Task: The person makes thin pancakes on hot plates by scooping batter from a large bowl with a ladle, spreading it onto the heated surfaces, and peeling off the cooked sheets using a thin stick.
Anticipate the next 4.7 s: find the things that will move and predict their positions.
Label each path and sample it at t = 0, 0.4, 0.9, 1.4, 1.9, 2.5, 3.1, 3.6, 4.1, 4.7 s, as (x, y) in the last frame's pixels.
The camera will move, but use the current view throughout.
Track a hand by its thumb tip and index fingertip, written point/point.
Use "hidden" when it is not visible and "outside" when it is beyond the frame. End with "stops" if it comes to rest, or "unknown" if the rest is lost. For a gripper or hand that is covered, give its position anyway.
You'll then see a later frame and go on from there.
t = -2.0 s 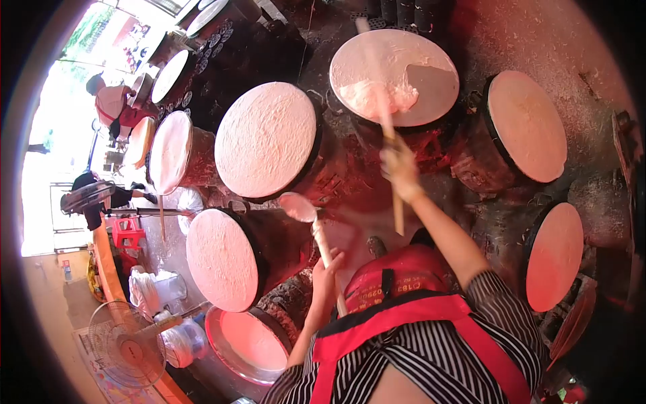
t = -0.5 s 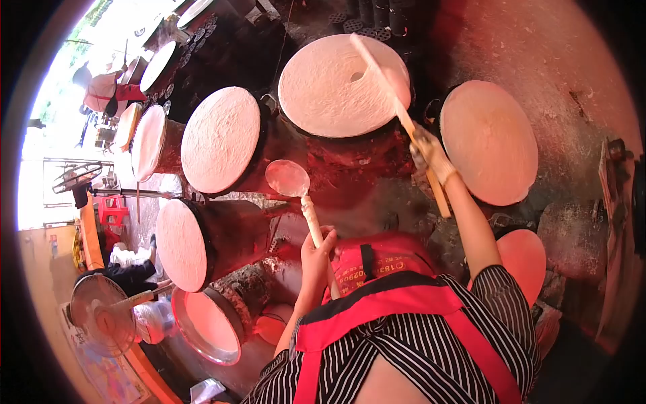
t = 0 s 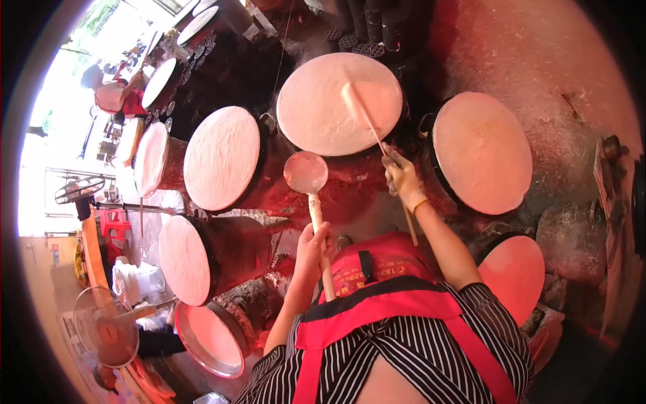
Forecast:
metal ladle with wooden handle: (315, 207) (315, 172) (309, 148) (273, 195) (352, 197) (448, 159) (544, 202) (570, 206) (528, 158) (482, 98)
long thin wooden spreading stick: (385, 154) (398, 153) (388, 155) (368, 183) (433, 116) (604, 253) (505, 384) (496, 392) (520, 242) (501, 193)
thin round pancake: (482, 153) (482, 153) (482, 153) (482, 153) (482, 153) (567, 204) (539, 357) (533, 357) stops
left hand: (327, 220)/(326, 227) (325, 181)/(324, 188) (312, 151)/(313, 157) (279, 200)/(276, 204) (345, 205)/(357, 207) (443, 164)/(448, 171) (547, 188)/(552, 199) (566, 209)/(564, 210) (515, 159)/(516, 154) (482, 110)/(482, 114)
right hand: (389, 152)/(387, 140) (402, 163)/(400, 154) (390, 165)/(387, 154) (376, 210)/(376, 194) (437, 138)/(450, 122) (602, 244)/(603, 240) (519, 391)/(516, 387) (504, 383)/(505, 381) (489, 263)/(501, 262) (496, 195)/(500, 194)

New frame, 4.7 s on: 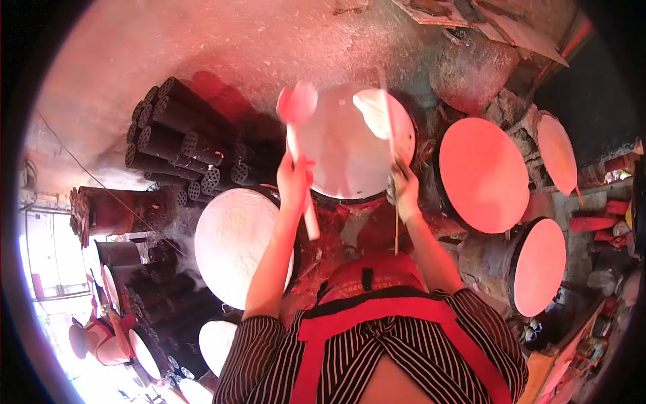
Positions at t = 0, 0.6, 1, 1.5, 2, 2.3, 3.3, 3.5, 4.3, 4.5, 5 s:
metal ladle with wooden handle: (294, 143) (290, 229) (297, 247) (337, 259) (353, 273) (365, 275) (280, 338) (281, 344) (339, 309) (362, 293) (365, 271)
long thin wooden spreading stick: (393, 157) (394, 163) (364, 157) (376, 149) (385, 139) (393, 145) (306, 206) (335, 228) (385, 210) (418, 195) (432, 182)
left hand: (304, 151)/(309, 150) (292, 229)/(304, 245) (305, 247)/(319, 252) (330, 265)/(353, 255) (356, 272)/(368, 268) (364, 276)/(378, 271) (281, 341)/(293, 341) (283, 346)/(294, 346) (345, 311)/(355, 311) (372, 294)/(382, 294) (372, 279)/(374, 271)
right hand: (392, 166)/(393, 157) (391, 167)/(390, 156) (372, 163)/(368, 161) (392, 154)/(381, 149) (407, 138)/(394, 134) (416, 143)/(403, 142) (310, 209)/(312, 198) (337, 232)/(334, 226) (396, 223)/(391, 210) (428, 204)/(420, 196) (425, 183)/(422, 173)

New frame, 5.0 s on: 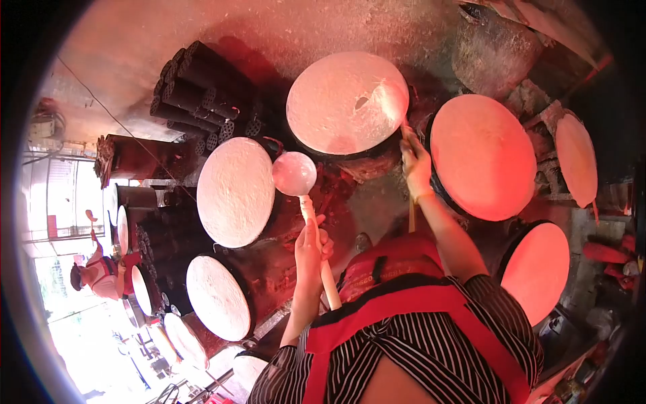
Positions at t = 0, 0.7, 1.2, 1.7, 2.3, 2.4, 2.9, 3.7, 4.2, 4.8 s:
metal ladle with wooden handle: (307, 210) (322, 195) (340, 145) (292, 210) (268, 215) (265, 223) (265, 283) (303, 245) (301, 265) (364, 283)
long thin wooden spreading stick: (408, 143) (391, 138) (367, 167) (385, 176) (361, 191) (352, 211) (330, 209) (365, 255) (369, 278) (472, 228)
left hand: (310, 218)/(320, 214) (326, 202)/(334, 204) (343, 140)/(342, 143) (297, 214)/(295, 217) (275, 218)/(272, 222) (277, 234)/(274, 237) (272, 284)/(275, 286) (306, 241)/(306, 242) (308, 265)/(308, 268) (367, 284)/(372, 286)
right hand: (399, 143)/(400, 134) (397, 150)/(397, 141) (377, 179)/(376, 170) (388, 195)/(390, 181) (370, 215)/(370, 198) (370, 233)/(368, 216) (351, 221)/(345, 207) (394, 280)/(389, 267) (411, 312)/(405, 301) (476, 263)/(482, 254)

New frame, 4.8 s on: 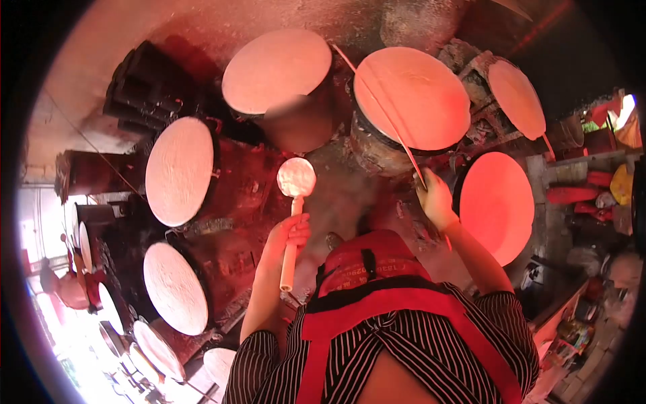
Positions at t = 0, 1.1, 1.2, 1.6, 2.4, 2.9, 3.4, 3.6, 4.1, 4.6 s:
metal ladle with wooden handle: (297, 209) (330, 90) (342, 96) (416, 148) outside (344, 403) outside outside outside (341, 366)
long thin wooden spreading stick: (403, 143) (592, 95) (576, 120) (541, 137) (300, 378) outside outside outside outside (371, 232)
thin round pancake: (412, 98) (542, 60) (542, 69) (518, 98) hidden hidden hidden hidden hidden (514, 100)
left hand: (300, 210)/(306, 212) (328, 95)/(339, 92) (338, 100)/(352, 97) (406, 152)/(424, 146) outside (346, 402)/(345, 402) outside outside outside (341, 381)/(349, 373)
right hand: (418, 179)/(421, 169) (586, 83)/(582, 83) (573, 106)/(568, 105) (537, 127)/(532, 129) (329, 364)/(317, 363) (323, 403)/outside (325, 397)/outside outside outside (410, 262)/(404, 251)

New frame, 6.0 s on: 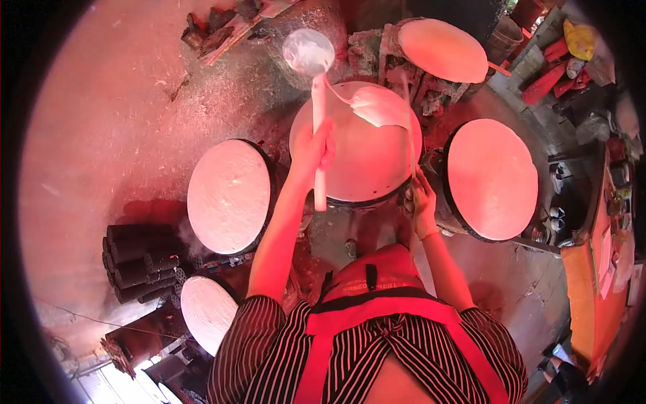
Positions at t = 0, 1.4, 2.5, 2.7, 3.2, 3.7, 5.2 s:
metal ladle with wooden handle: (319, 101) (312, 236) (348, 275) (337, 269) (287, 328) (293, 340) (378, 265)
long thin wooden spreading stick: (412, 157) (372, 136) (422, 156) (422, 167) (321, 211) (349, 226) (427, 182)
left hand: (330, 119)/(333, 129) (334, 243)/(336, 247) (369, 281)/(372, 286) (355, 280)/(356, 283) (308, 337)/(309, 341) (309, 347)/(310, 348) (389, 276)/(391, 274)
right hand: (413, 173)/(411, 165) (383, 144)/(375, 138) (445, 158)/(434, 155) (434, 180)/(426, 173) (325, 218)/(327, 201) (347, 230)/(349, 216) (422, 176)/(421, 165)

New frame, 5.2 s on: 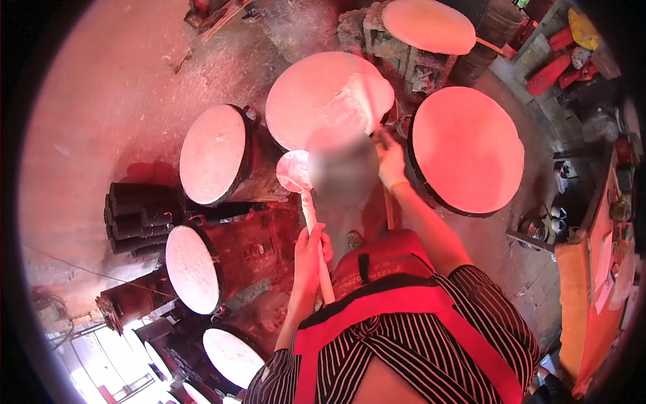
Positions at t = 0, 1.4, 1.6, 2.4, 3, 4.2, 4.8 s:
metal ladle with wooden handle: (308, 210) (314, 155) (282, 162) (294, 245) (451, 231) (442, 213) (342, 80)
long thin wooden spreading stick: (381, 141) (359, 163) (355, 157) (395, 182) (507, 95) (522, 48) (409, 12)
thin round pancake: (467, 149) (467, 149) (467, 149) (467, 149) (467, 149) (483, 128) outside
left hand: (317, 223)/(323, 223) (323, 154)/(322, 155) (283, 158)/(282, 153) (299, 254)/(300, 254) (445, 247)/(457, 238) (442, 218)/(449, 214) (345, 85)/(353, 87)
right hand: (374, 134)/(375, 124) (370, 180)/(368, 171) (367, 169)/(364, 158) (406, 200)/(410, 179) (515, 106)/(514, 104) (521, 59)/(515, 56) (448, 5)/outside

